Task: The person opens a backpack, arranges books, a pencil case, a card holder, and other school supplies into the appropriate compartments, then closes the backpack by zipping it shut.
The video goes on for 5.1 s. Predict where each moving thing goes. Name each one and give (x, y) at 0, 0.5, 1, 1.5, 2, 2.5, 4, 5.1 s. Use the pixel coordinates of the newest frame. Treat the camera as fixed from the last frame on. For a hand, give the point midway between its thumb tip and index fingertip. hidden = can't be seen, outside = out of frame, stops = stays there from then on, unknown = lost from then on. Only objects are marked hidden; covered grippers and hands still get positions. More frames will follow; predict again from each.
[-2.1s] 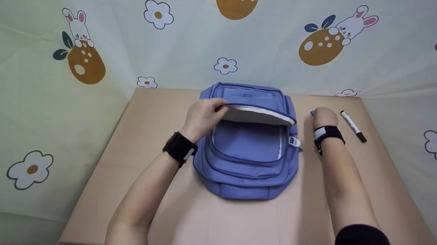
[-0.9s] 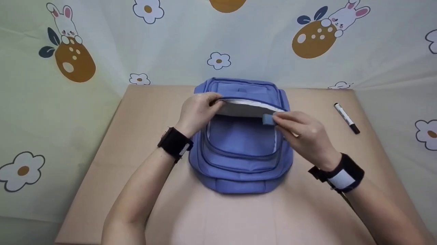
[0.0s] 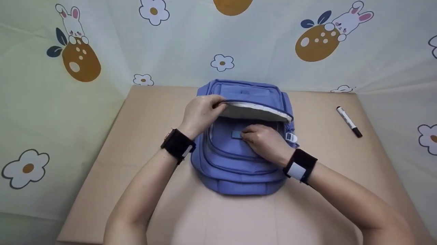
white marker with black cap: (349, 121) (349, 121) (349, 121) (349, 121) (349, 121) (349, 120) (251, 129) (240, 125)
right hand: (239, 139) (241, 140) (285, 132) (349, 111) (352, 134) (353, 132) (262, 131) (249, 130)

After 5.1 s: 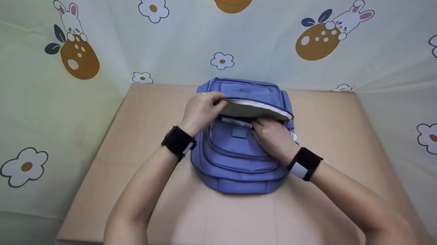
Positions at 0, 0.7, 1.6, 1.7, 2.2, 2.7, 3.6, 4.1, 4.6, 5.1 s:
left hand: (226, 102) (223, 113) (218, 148) (222, 148) (253, 156) (252, 156) (252, 156) (253, 156) (252, 156) (240, 152)
right hand: (250, 129) (277, 126) (268, 154) (267, 155) (266, 157) (286, 133) (286, 126) (286, 144) (286, 149) (285, 149)

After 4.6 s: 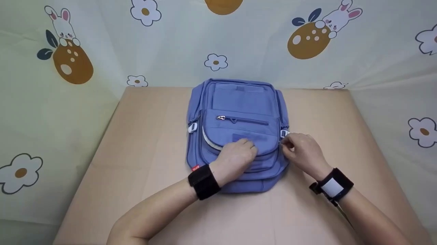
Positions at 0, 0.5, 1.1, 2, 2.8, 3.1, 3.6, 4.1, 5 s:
left hand: (248, 155) (236, 151) (233, 152) (234, 153) (218, 151) stops
right hand: (281, 147) (280, 147) (280, 151) (268, 162) (269, 163) (264, 165) (239, 163) (250, 157) (261, 156)

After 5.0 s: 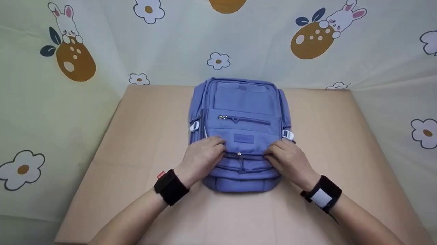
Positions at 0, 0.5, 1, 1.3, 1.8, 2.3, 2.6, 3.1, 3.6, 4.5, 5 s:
left hand: (223, 151) (242, 161) (235, 157) (233, 155) (210, 148) (210, 149) (210, 149) (205, 150) (205, 142) (200, 135) (199, 136)
right hand: (263, 156) (263, 156) (263, 157) (263, 157) (264, 157) (257, 155) (240, 155) (237, 155) (242, 154) (223, 148) (218, 147)

